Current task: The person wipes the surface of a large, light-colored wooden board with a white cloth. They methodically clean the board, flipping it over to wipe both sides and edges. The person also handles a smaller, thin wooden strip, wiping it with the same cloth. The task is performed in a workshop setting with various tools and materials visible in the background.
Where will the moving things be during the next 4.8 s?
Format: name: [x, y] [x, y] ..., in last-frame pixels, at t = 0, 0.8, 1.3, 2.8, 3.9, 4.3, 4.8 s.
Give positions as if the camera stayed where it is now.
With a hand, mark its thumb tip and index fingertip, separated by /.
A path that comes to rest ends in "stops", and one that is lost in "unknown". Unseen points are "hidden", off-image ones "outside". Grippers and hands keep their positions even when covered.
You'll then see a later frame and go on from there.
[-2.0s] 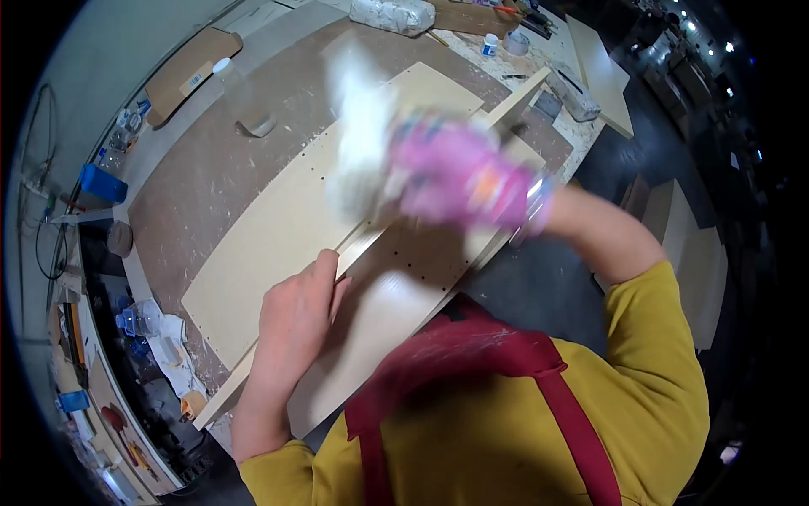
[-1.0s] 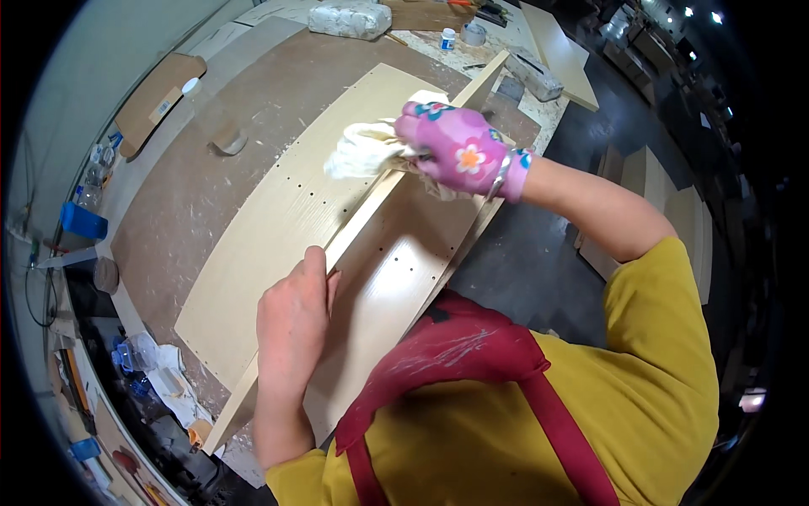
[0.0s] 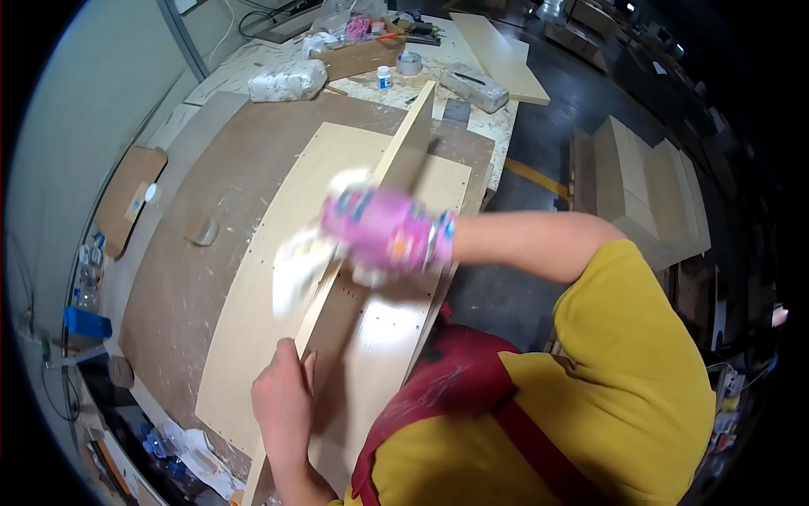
white cloth: [316, 247] [450, 85] [417, 90] [410, 100] [431, 118] [416, 90] [401, 104]
long light wooden board: [348, 285] [373, 234] [375, 210] [371, 206] [370, 207] [361, 217] [353, 223]
left hand: [308, 364]/[288, 368] [328, 380]/[308, 369] [329, 309]/[314, 297] [332, 312]/[314, 296] [327, 325]/[308, 304] [322, 329]/[305, 308] [322, 336]/[301, 316]
right hand: [343, 246]/[336, 230] [435, 68]/[433, 63] [422, 104]/[419, 100] [403, 79]/[400, 75] [421, 98]/[415, 101] [416, 77]/[403, 83] [414, 92]/[400, 99]

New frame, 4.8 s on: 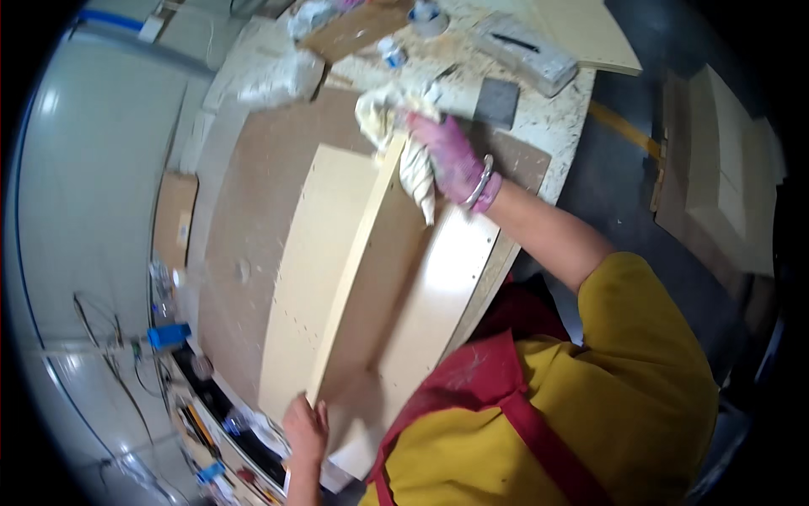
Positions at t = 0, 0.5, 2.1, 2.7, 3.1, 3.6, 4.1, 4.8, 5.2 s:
white cloth: [398, 137] [376, 117] [284, 468] [298, 441] [316, 463] [309, 456] [283, 463] [382, 185] [437, 209]
long light wooden board: [364, 278] [380, 304] [317, 396] [330, 409] [337, 398] [335, 396] [339, 394] [349, 329] [399, 347]
left hand: [321, 403]/[303, 392] [330, 396]/[314, 391] [301, 433]/[292, 429] [317, 446]/[305, 445] [316, 432]/[308, 431] [316, 434]/[304, 433] [309, 432]/[307, 431] [280, 384]/[286, 391] [322, 390]/[324, 397]
right hand: [411, 119]/[402, 119] [384, 179]/[372, 154] [265, 470]/[274, 465] [295, 443]/[297, 438] [307, 464]/[314, 455] [302, 456]/[309, 452] [268, 459]/[273, 456] [385, 156]/[381, 143] [454, 236]/[461, 222]

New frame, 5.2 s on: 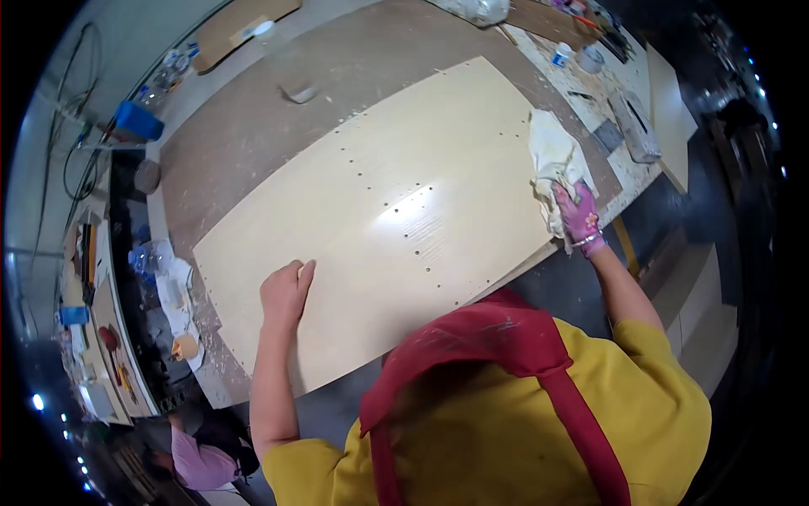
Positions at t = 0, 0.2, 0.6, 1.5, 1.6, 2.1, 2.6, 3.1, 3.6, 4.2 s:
white cloth: [554, 162] [553, 168] [535, 114] [507, 83] [515, 86] [383, 183] [326, 213] [282, 191] [464, 65] [546, 78]
long light wooden board: [398, 272] [414, 267] [422, 277] stops
long light wooden board: [354, 183] [354, 183] [354, 183] [364, 173] [351, 164] [354, 216] [368, 191] [361, 202] [332, 218] [339, 194]
left hand: [312, 266]/[302, 279] [314, 293]/[303, 281] [227, 302]/[205, 299] [181, 256]/[187, 267] [166, 251]/[176, 259] [207, 310]/[211, 316] [214, 305]/[203, 307] [201, 311]/[216, 299] [209, 308]/[219, 306] [170, 305]/[186, 292]
right hand: [556, 188]/[560, 184] [551, 193]/[558, 181] [555, 85]/[570, 86] [510, 84]/[522, 82] [517, 81]/[528, 78] [402, 194]/[398, 176] [349, 217]/[337, 203] [286, 257]/[291, 240] [460, 78]/[469, 71] [541, 51]/[536, 53]

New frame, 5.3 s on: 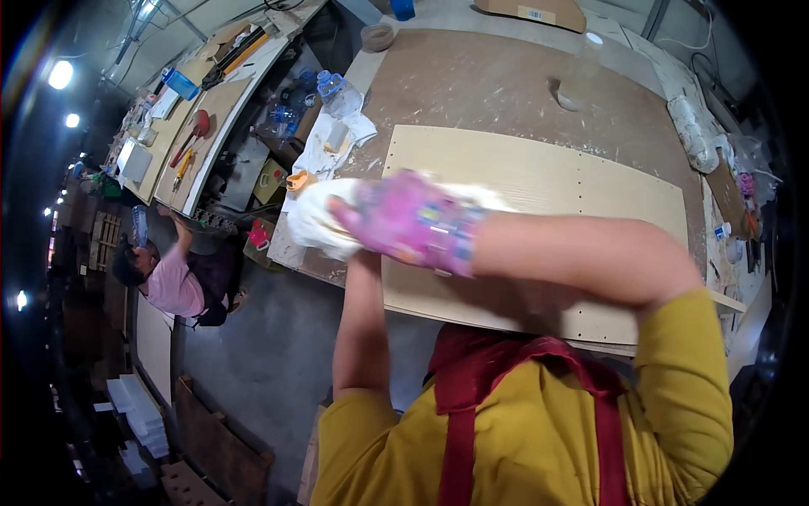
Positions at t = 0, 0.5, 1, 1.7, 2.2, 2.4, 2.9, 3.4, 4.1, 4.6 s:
white cloth: [335, 218] [316, 214] [679, 276] [737, 296] [692, 294] [731, 288] [722, 351] [703, 313] [700, 309] [505, 230]
long light wooden board: [531, 253] [527, 246] [543, 276] [605, 281] [588, 273] [607, 273] [588, 330] [584, 332] [550, 329] [493, 302]
left hand: [334, 200]/[372, 179] [329, 201]/[351, 189] [304, 192]/[329, 187] [563, 272]/[552, 247] [555, 269]/[550, 249] [576, 270]/[560, 249] [543, 344]/[585, 325] [539, 364]/[569, 342] [525, 357]/[567, 338] [547, 349]/[573, 332]
right hand: [349, 209]/[376, 208] [317, 218]/[334, 220] [675, 305]/[686, 271] [722, 314]/[730, 298] [666, 296]/[678, 275] [711, 308]/[727, 291] [739, 354]/[735, 342] [675, 330]/[678, 329] [693, 329]/[694, 318] [486, 285]/[475, 265]

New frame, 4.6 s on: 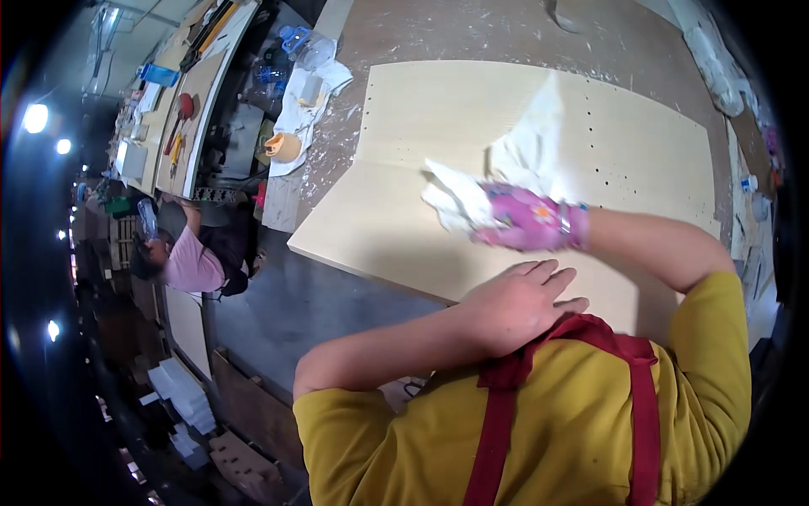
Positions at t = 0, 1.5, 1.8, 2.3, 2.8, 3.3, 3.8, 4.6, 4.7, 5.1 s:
white cloth: [499, 171] [705, 161] [694, 160] [698, 167] [698, 158] [703, 170] [726, 191] [381, 88] [333, 85] [714, 141]
long light wooden board: [499, 247] [559, 223] stops
long light wooden board: [531, 126] [536, 127] [529, 132] [529, 135] [531, 130] [535, 110] [539, 115] [564, 143] [554, 149] [557, 130]
left hand: [551, 316]/[583, 295] [373, 90]/[354, 81] [363, 58]/[363, 71] [453, 116]/[448, 118] [383, 83]/[364, 82] [372, 2]/[375, 21] [298, 58]/[317, 49] [337, 113]/[356, 103] [343, 115]/[361, 104] [311, 95]/[326, 84]
right hand: [479, 238]/[468, 213] [712, 170]/[714, 170] [707, 164]/[711, 171] [713, 167]/[722, 177] [710, 163]/[719, 171] [715, 171]/[725, 185] [738, 190]/[732, 179] [367, 117]/[360, 104] [327, 114]/[330, 105] [703, 168]/[705, 134]

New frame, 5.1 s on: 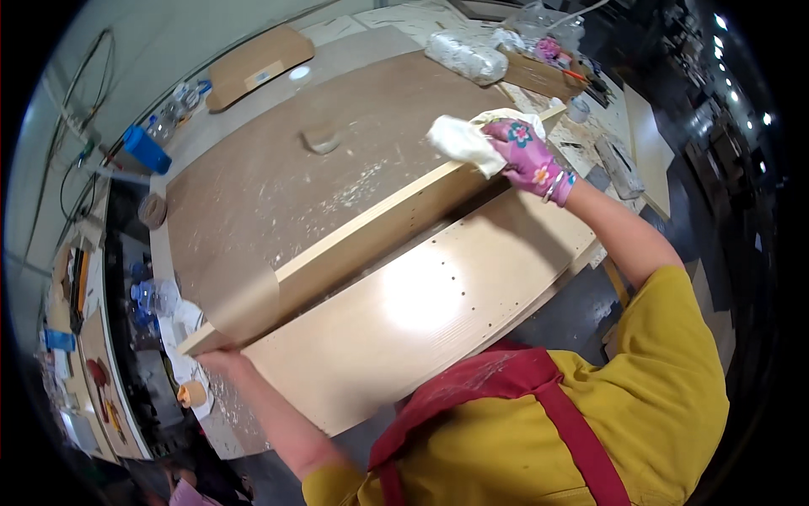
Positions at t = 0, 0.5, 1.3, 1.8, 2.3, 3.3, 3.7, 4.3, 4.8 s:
white cloth: [478, 142] [467, 158] [513, 153] [518, 157] [558, 103] [561, 164] [573, 200] [590, 224] [433, 199]
long light wooden board: [379, 228] [429, 201] [450, 172] [417, 197] [482, 133] [445, 189] [412, 263] [420, 263] [392, 276]
left hand: [183, 350]/[188, 331] [362, 250]/[342, 231] [417, 197]/[401, 181] [429, 191]/[405, 181] [423, 189]/[404, 170] [473, 182]/[451, 177] [498, 232]/[498, 220] [499, 251]/[501, 229] [505, 242]/[501, 223]
right hand: [485, 172]/[466, 146] [461, 175]/[464, 172] [517, 127]/[506, 135] [528, 124]/[515, 123] [567, 96]/[549, 92] [584, 146]/[571, 138] [588, 160]/[573, 158] [596, 187]/[583, 188] [453, 217]/[438, 213]

